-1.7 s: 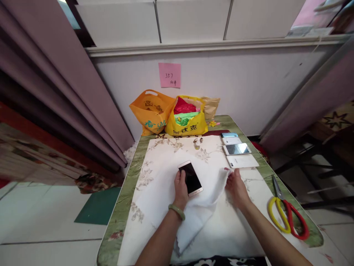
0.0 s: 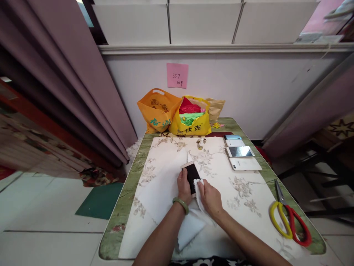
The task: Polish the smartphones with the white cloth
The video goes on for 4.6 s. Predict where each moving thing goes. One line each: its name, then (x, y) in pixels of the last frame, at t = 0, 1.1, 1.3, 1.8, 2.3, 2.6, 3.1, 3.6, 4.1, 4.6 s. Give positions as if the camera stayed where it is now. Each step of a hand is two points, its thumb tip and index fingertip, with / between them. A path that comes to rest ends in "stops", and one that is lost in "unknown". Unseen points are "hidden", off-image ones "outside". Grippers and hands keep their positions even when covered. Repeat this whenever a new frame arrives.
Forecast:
white and gold smartphone: (191, 178) (200, 173) (195, 169) (193, 169) (192, 172) (197, 178) (192, 176) (195, 178) (197, 169) (197, 172)
left hand: (186, 169)/(191, 171) (195, 174)/(196, 172) (186, 169)/(190, 167) (192, 171)/(193, 167) (189, 170)/(192, 169) (195, 173)/(198, 169) (190, 171)/(193, 171) (196, 174)/(198, 174) (192, 172)/(193, 167) (193, 171)/(193, 166)
right hand: (199, 182)/(200, 186) (218, 166)/(211, 170) (212, 168)/(208, 174) (210, 168)/(206, 174) (201, 175)/(200, 179) (203, 166)/(202, 171) (199, 176)/(200, 180) (203, 161)/(203, 166) (214, 164)/(210, 169) (213, 164)/(210, 171)

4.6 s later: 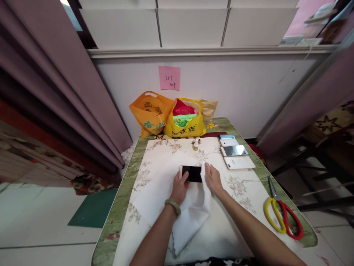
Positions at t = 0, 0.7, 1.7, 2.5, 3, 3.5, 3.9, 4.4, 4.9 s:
white and gold smartphone: (192, 174) (191, 171) (188, 179) (185, 178) (185, 176) (185, 181) stops
left hand: (188, 172)/(188, 168) (185, 172)/(187, 168) (182, 169)/(193, 171) (181, 173)/(195, 173) (178, 173)/(191, 176) (183, 172)/(191, 169) (182, 173)/(192, 172) (179, 171)/(191, 169) (178, 172)/(191, 169)
right hand: (208, 164)/(205, 171) (206, 170)/(203, 175) (192, 179)/(194, 173) (205, 181)/(200, 171) (183, 209)/(178, 186) (185, 185)/(189, 168) (189, 217)/(186, 193) (188, 191)/(193, 172) (185, 184)/(186, 167)

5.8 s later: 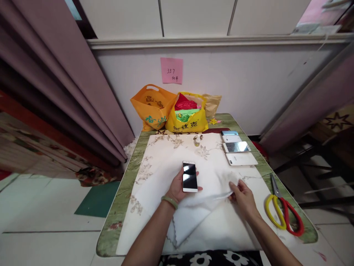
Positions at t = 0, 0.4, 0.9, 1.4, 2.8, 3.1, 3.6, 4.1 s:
white and gold smartphone: (190, 177) (201, 226) (189, 180) (184, 177) (188, 182) (188, 181) hidden hidden
white cloth: (185, 202) (183, 196) (188, 208) (182, 209) (187, 211) (191, 207) (181, 207) (184, 208)
left hand: (184, 169)/(192, 167) (199, 205)/(214, 218) (179, 171)/(192, 171) (174, 173)/(185, 172) (179, 173)/(191, 171) (178, 172)/(189, 169) unknown
right hand: (229, 182)/(233, 184) (226, 180)/(228, 181) (207, 177)/(205, 169) (176, 197)/(174, 178) (207, 174)/(203, 169) (229, 174)/(221, 174) (176, 194)/(175, 176) (174, 180)/(176, 165)

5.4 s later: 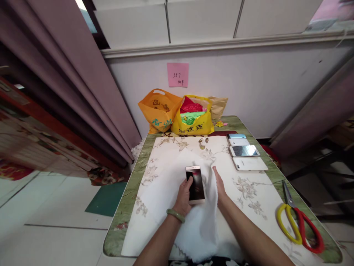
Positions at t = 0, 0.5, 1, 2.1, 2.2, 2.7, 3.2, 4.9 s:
white and gold smartphone: (195, 185) (205, 185) (207, 184) (203, 171) (206, 178) (204, 169) (200, 165) (210, 177)
left hand: (193, 177)/(198, 178) (205, 178)/(205, 179) (208, 179)/(207, 181) (200, 161)/(200, 170) (205, 168)/(203, 176) (199, 158)/(198, 168) (192, 160)/(195, 168) (209, 171)/(206, 179)

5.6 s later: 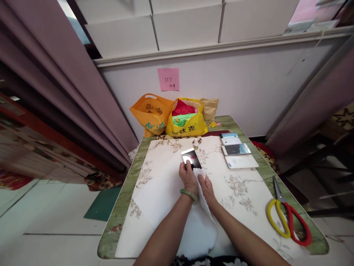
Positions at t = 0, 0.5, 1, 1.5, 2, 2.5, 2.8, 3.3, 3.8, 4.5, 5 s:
white and gold smartphone: (192, 162) (193, 182) (189, 193) (195, 188) (196, 174) (182, 169) (186, 177) stops
white cloth: (194, 211) (187, 208) (185, 211) (187, 211) (192, 213) (187, 208) (192, 208) (182, 211) (183, 213) (185, 213) (188, 211)
left hand: (188, 162)/(189, 169) (187, 185)/(189, 190) (195, 186)/(186, 191) (197, 179)/(193, 188) (193, 170)/(195, 178) (178, 164)/(183, 163) (177, 171)/(186, 169) (172, 176)/(180, 172) (180, 175)/(188, 173) (178, 175)/(188, 172) (184, 185)/(183, 171)
right hand: (199, 176)/(197, 173) (205, 173)/(199, 176) (200, 177)/(196, 178) (207, 172)/(201, 173) (201, 175)/(198, 172) (202, 176)/(197, 175) (220, 178)/(206, 179) (176, 198)/(175, 179) (186, 191)/(186, 175) (198, 180)/(197, 175) (218, 175)/(216, 176)

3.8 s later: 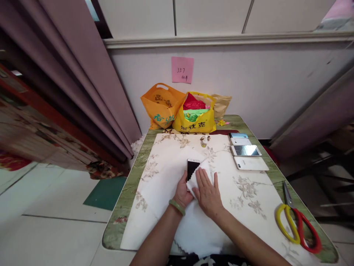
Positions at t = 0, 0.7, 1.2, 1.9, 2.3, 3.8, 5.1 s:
white and gold smartphone: (193, 174) (193, 175) (192, 173) (185, 184) (186, 183) (197, 177) (198, 177)
white cloth: (192, 209) (193, 209) (195, 207) (188, 207) (190, 208) (196, 209) (205, 207)
left hand: (189, 170)/(197, 169) (187, 170)/(197, 169) (193, 181)/(191, 167) (186, 190)/(176, 173) (188, 189)/(177, 174) (198, 191)/(187, 174) (194, 170)/(204, 168)
right hand: (195, 187)/(196, 171) (208, 177)/(205, 172) (230, 174)/(224, 174) (185, 191)/(180, 180) (191, 182)/(187, 170) (210, 182)/(207, 175) (238, 176)/(234, 176)

